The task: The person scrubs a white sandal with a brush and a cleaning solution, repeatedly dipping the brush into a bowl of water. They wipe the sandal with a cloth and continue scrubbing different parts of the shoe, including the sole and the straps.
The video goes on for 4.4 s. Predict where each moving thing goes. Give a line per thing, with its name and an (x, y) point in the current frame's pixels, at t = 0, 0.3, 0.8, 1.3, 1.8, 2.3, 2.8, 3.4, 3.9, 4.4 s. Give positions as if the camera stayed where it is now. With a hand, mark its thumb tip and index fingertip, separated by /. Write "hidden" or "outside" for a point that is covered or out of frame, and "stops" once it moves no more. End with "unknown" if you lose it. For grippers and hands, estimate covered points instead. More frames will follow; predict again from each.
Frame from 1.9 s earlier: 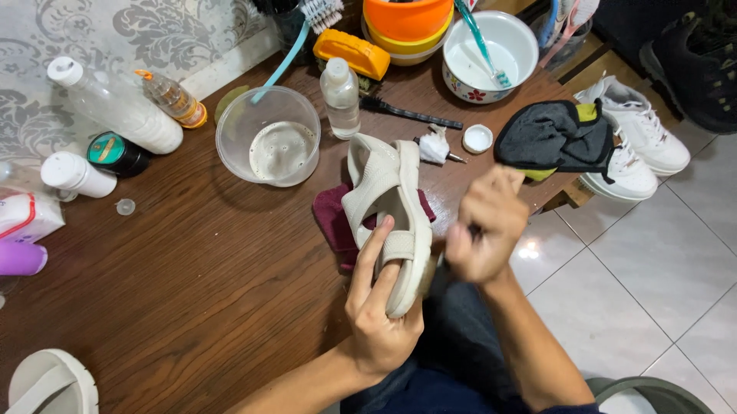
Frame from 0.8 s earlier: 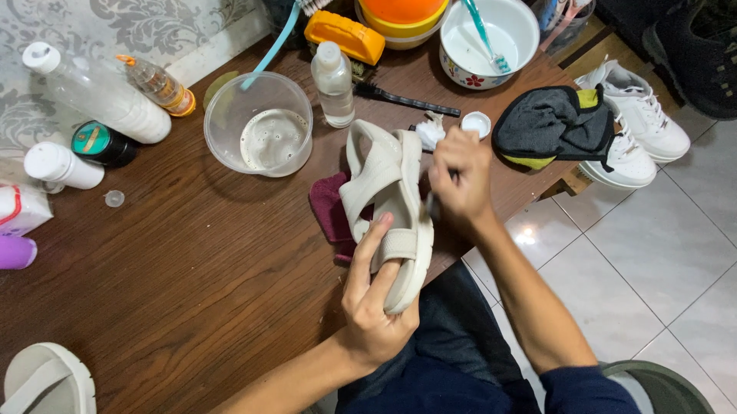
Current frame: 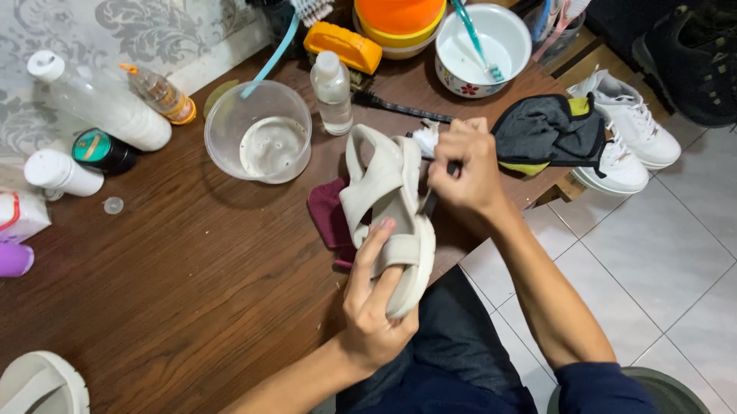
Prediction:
left hand: (393, 277)/(407, 264) (396, 277)/(406, 263) (397, 274)/(404, 264) (395, 267)/(402, 266) (402, 258)/(401, 251) (429, 276)/(426, 254) (445, 276)/(454, 244) (445, 253)/(450, 207) (452, 228)/(448, 200) (467, 260)/(454, 220)
right hand: (439, 165)/(451, 178) (424, 173)/(444, 182) (429, 171)/(440, 189) (439, 183)/(452, 201) (445, 176)/(461, 200) (491, 207)/(506, 216) (543, 221)/(560, 231) (522, 215)/(545, 227) (563, 173)/(595, 195) (554, 197)/(581, 212)

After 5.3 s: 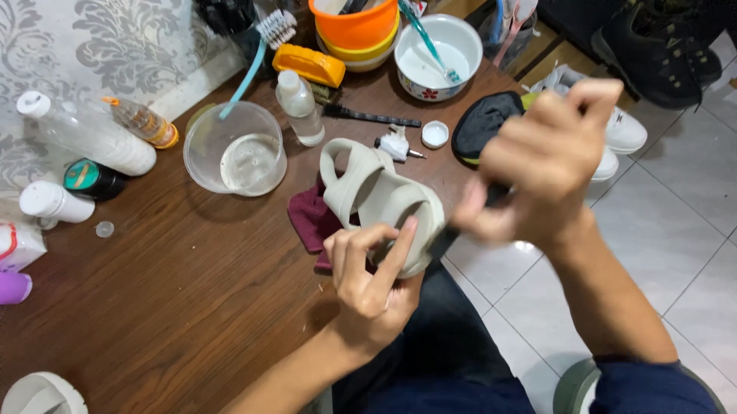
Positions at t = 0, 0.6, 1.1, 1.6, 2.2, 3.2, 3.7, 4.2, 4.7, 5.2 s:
left hand: (419, 247)/(414, 222) (399, 249)/(412, 226) (420, 232)/(422, 208) (412, 239)/(420, 205) (424, 248)/(411, 221) (418, 258)/(410, 227) (418, 245)/(404, 222) (410, 239)/(405, 217) (389, 245)/(405, 208) (380, 246)/(402, 208)
right hand: (481, 179)/(508, 184) (486, 175)/(510, 189) (509, 169)/(549, 191) (471, 206)/(511, 211) (470, 173)/(494, 185) (454, 156)/(472, 160) (455, 156)/(469, 162) (451, 168)/(491, 173) (450, 213)/(491, 189) (434, 248)/(466, 228)

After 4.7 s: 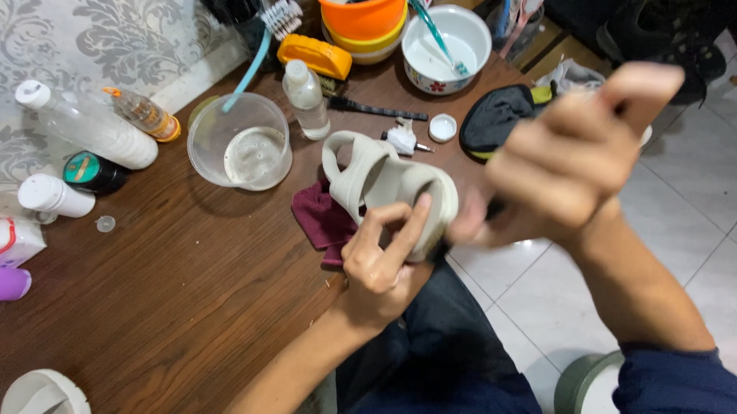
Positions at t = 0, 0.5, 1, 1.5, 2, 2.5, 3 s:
left hand: (402, 239)/(422, 201) (395, 240)/(420, 201) (384, 250)/(409, 203) (428, 237)/(416, 212) (420, 236)/(415, 210) (434, 246)/(413, 214) (438, 252)/(413, 215)
right hand: (473, 206)/(512, 182) (455, 241)/(486, 222) (466, 222)/(500, 216) (488, 207)/(512, 211) (484, 210)/(501, 217) (511, 201)/(525, 200) (489, 171)/(514, 182)

